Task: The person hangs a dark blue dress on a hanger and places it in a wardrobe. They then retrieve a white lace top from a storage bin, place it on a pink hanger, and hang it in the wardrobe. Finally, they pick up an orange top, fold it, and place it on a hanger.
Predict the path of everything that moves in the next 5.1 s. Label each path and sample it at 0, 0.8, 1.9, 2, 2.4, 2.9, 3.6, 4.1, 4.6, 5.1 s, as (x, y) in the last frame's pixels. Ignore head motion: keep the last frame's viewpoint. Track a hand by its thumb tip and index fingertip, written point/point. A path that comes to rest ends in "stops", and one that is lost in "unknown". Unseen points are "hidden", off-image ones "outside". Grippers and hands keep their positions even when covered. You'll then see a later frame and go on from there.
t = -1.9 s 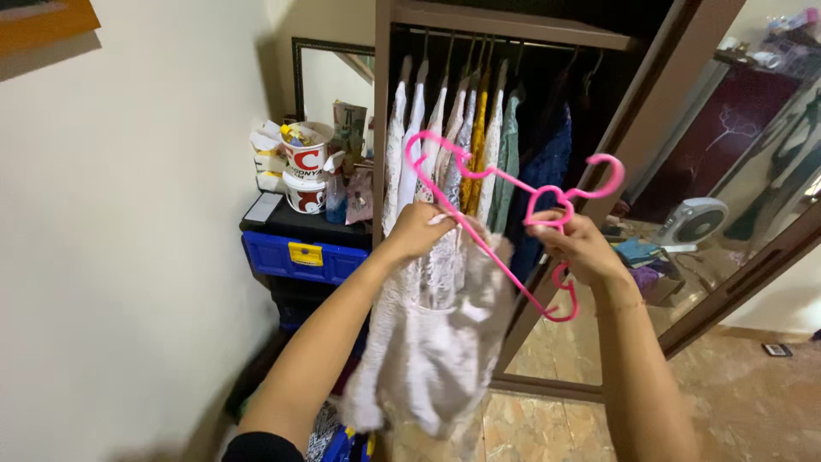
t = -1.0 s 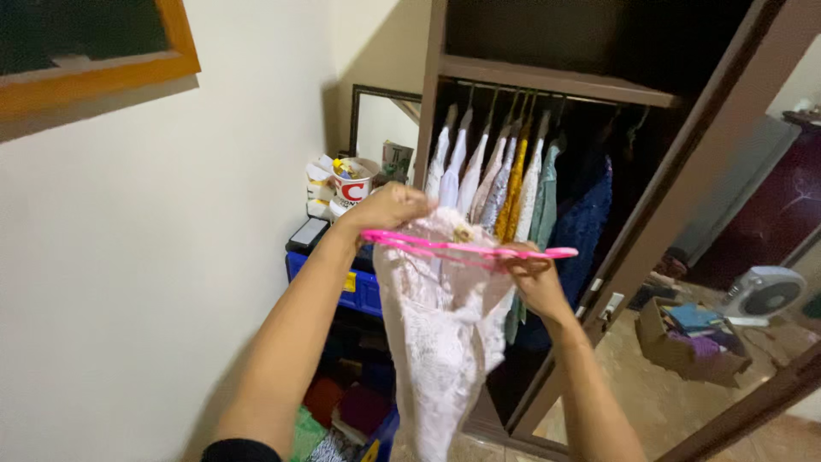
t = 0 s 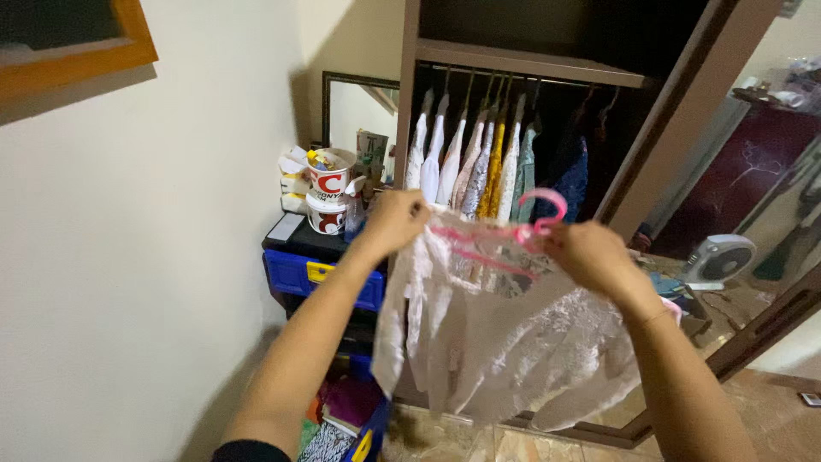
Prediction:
pink plastic hanger: (513, 249) (482, 264) (469, 225) (479, 227) (524, 216) (570, 127) (561, 113) stops
white lace top: (507, 327) (450, 356) (439, 292) (448, 291) (477, 269) (527, 204) (532, 184) (525, 198) (525, 191) (527, 189)
left hand: (427, 212)/(425, 213) (459, 235)/(456, 234) (434, 199)/(425, 198) (452, 204)/(443, 206) (454, 201)/(450, 199) (461, 160)/(456, 153) (521, 178)/(522, 161) (519, 185)/(516, 177) (517, 188)/(514, 182) (518, 181)/(518, 181)
right hand: (544, 243)/(549, 235) (502, 237)/(501, 232) (534, 248)/(534, 249) (533, 240)/(531, 238) (561, 206)/(564, 198) (600, 117)/(600, 110) (590, 105)/(591, 101) (568, 122)/(580, 109) (524, 184)/(523, 182) (525, 180)/(522, 178)

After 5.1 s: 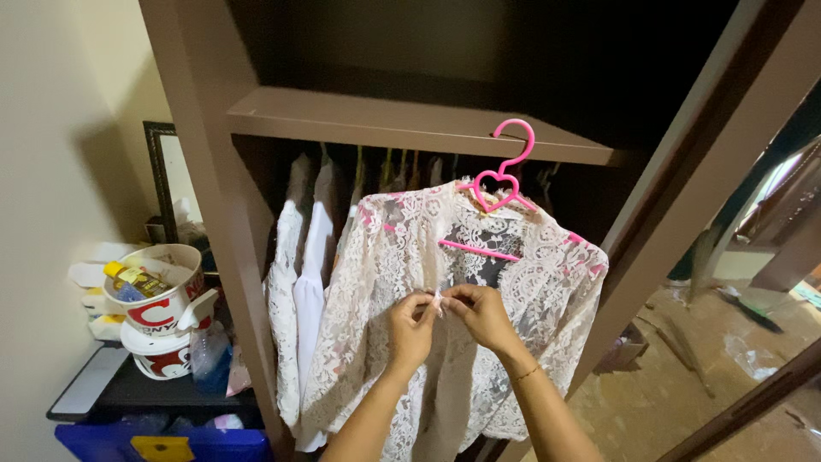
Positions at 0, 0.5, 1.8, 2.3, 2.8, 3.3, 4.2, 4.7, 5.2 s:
left hand: (437, 303)/(437, 301) (437, 306)/(439, 306) (432, 313)/(429, 318) (429, 314)/(425, 321) (445, 331)/(441, 338) (442, 337)/(445, 337) (432, 331)/(435, 337) (424, 346)/(431, 351) (446, 354)/(435, 369)
right hand: (447, 302)/(443, 297) (450, 300)/(446, 303) (448, 313)/(450, 315) (455, 331)/(463, 321) (453, 329)/(448, 316) (452, 331)/(453, 325) (465, 319)/(462, 310) (454, 360)/(449, 337) (451, 362)/(453, 354)

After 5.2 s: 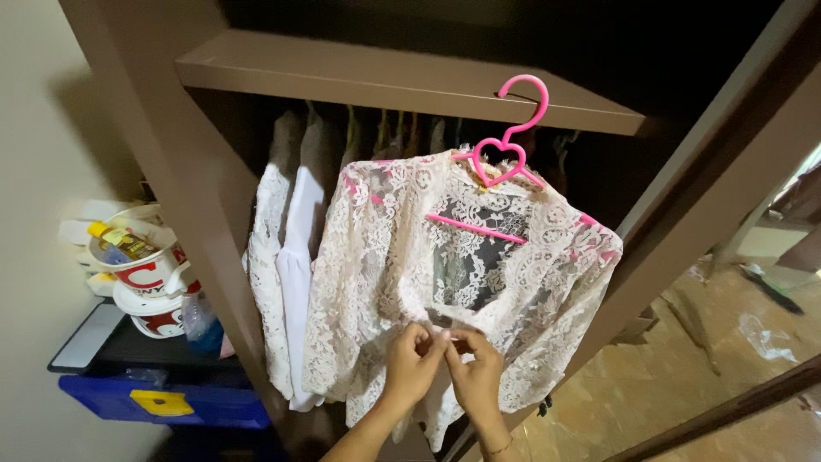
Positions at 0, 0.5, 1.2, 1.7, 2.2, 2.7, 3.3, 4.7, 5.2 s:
left hand: (441, 333)/(430, 347) (440, 338)/(435, 344) (436, 339)/(430, 349) (428, 343)/(419, 348) (436, 363)/(422, 371) (429, 353)/(432, 367) (421, 363)/(419, 384) (412, 366)/(417, 373) (406, 370)/(411, 378)
right hand: (447, 341)/(449, 332) (447, 345)/(447, 352) (459, 345)/(456, 349) (459, 362)/(457, 347) (434, 366)/(431, 361) (443, 357)/(437, 359) (439, 389)/(429, 366) (472, 371)/(471, 379) (424, 400)/(422, 389)

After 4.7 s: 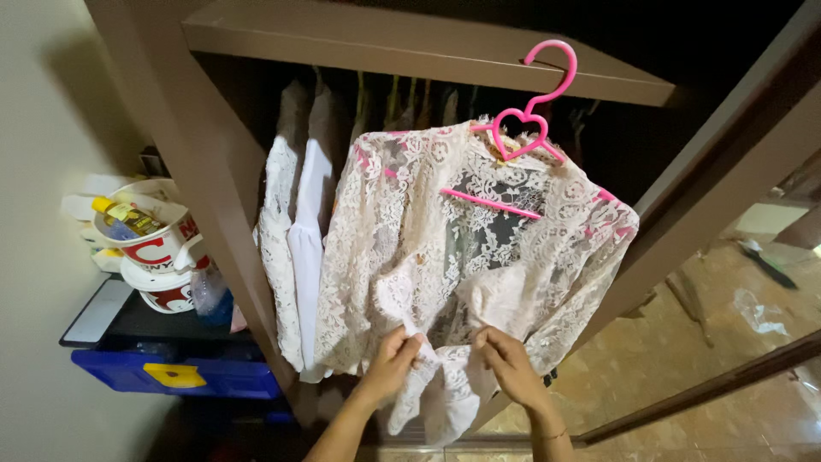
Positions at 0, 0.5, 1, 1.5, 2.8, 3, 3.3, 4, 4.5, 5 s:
white lace top: (462, 263) (464, 261) (464, 259) (468, 263) (459, 259) (460, 258) (464, 259) (461, 243) (477, 244) (409, 433)
left hand: (420, 338)/(424, 345) (413, 342)/(418, 350) (431, 357)/(425, 369) (428, 351)/(430, 372) (422, 358)/(421, 366) (429, 361)/(431, 372) (421, 353)/(428, 356) (428, 395)/(418, 393) (430, 385)/(428, 380) (440, 379)/(442, 382)
right hand: (479, 343)/(478, 351) (433, 371)/(430, 360) (437, 372)/(438, 364) (449, 362)/(443, 363) (430, 372)/(429, 369) (437, 368)/(431, 374) (453, 359)/(449, 363) (441, 360)/(442, 346) (433, 371)/(432, 367) (441, 388)/(455, 385)

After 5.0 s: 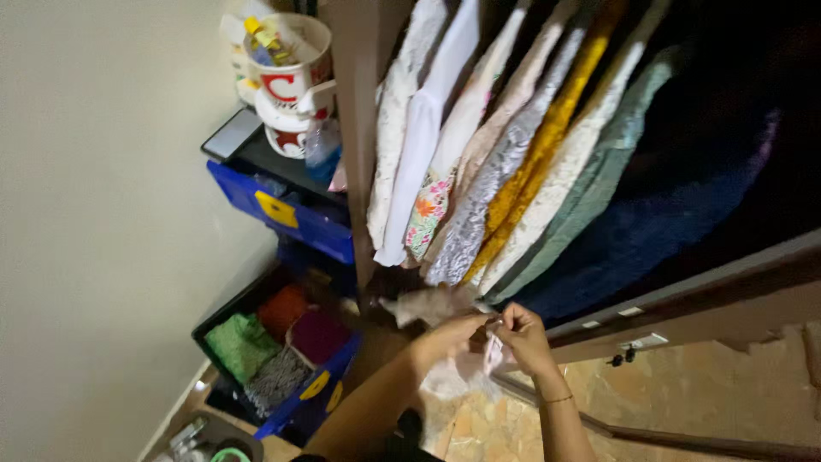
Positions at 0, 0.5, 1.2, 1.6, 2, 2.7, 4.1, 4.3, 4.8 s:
pink plastic hanger: hidden hidden (470, 352) (430, 365) (389, 378) (317, 401) (314, 406) (325, 381) (396, 345)
white lace top: (449, 349) (479, 418) (450, 393) (367, 422) (330, 428) (375, 423) (316, 398) (296, 396) (322, 431)
left hand: (497, 318)/(499, 321) (526, 361)/(508, 363) (482, 374)/(480, 382) (411, 386)/(407, 397) (343, 368)/(344, 380) (310, 426)/(304, 439) (379, 438)/(387, 417) (361, 441)/(364, 429) (359, 356)/(367, 328)
right hand: (495, 325)/(511, 329) (524, 357)/(539, 358) (494, 369)/(506, 381) (425, 377)/(441, 391) (413, 372)/(425, 376) (554, 372)/(554, 365) (399, 421)/(393, 407) (407, 410)/(401, 400) (440, 410)/(444, 414)

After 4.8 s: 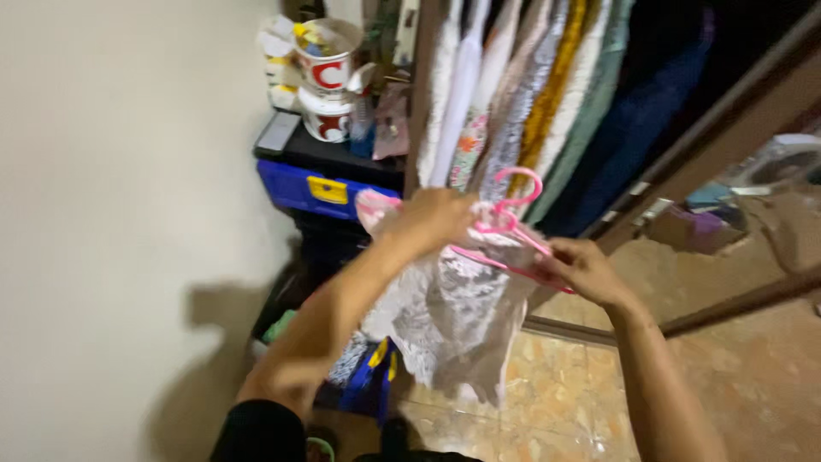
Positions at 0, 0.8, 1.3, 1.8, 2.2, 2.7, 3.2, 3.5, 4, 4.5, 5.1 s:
pink plastic hanger: (481, 237) (530, 266) (511, 269) (501, 270) (507, 286) (497, 298) (484, 271) (406, 251) (425, 251) (434, 255) (498, 229)
white lace top: (449, 302) (458, 316) (478, 351) (451, 340) (437, 322) (446, 330) (444, 321) (415, 298) (447, 296) (443, 317) (503, 301)
left hand: (478, 222)/(473, 206) (535, 228)/(519, 237) (515, 265)/(502, 249) (510, 225)/(489, 226) (523, 237)/(509, 240) (503, 275)/(490, 243) (486, 247)/(481, 238) (413, 232)/(403, 217) (434, 231)/(422, 226) (448, 233)/(435, 224) (401, 239)/(415, 214)
right hand: (539, 260)/(539, 268) (553, 259)/(538, 248) (520, 244)/(514, 252) (566, 222)/(514, 248) (497, 280)/(494, 256) (510, 256)/(497, 241) (484, 267)/(484, 250) (531, 249)/(527, 248) (520, 218)/(522, 215) (492, 245)/(485, 228) (520, 189)/(504, 199)

